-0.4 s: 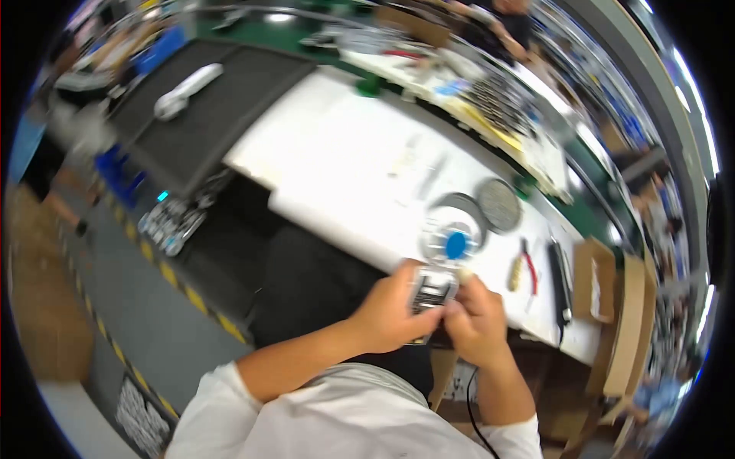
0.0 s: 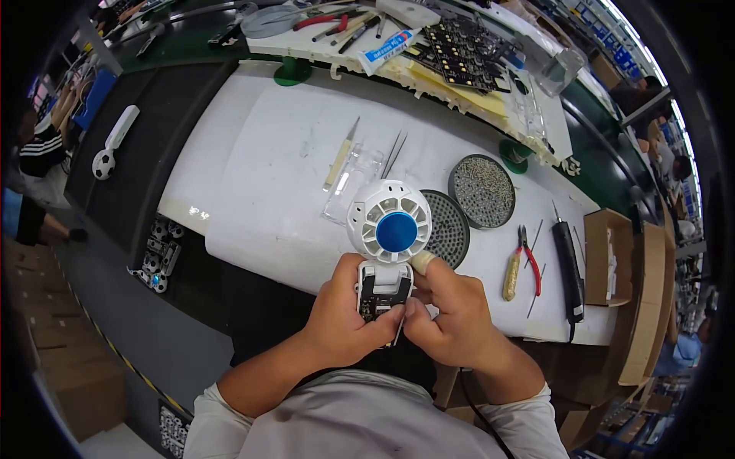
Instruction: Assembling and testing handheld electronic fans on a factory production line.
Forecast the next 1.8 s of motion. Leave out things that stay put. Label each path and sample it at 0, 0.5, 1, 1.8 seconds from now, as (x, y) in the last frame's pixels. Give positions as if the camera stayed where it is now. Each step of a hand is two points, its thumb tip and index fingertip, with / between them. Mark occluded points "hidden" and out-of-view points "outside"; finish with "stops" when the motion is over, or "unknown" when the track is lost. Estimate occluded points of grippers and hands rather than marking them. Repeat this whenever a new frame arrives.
white handheld fan with blue hub and exposed circuit board: (387, 262) (394, 247) (334, 226) (394, 228)
left hand: (403, 311)/(380, 265) (401, 295)/(382, 253) (325, 251)/(344, 232) (416, 255)/(426, 257)
right hand: (405, 306)/(404, 253) (404, 277)/(398, 246) (341, 321)/(357, 258) (413, 311)/(424, 266)

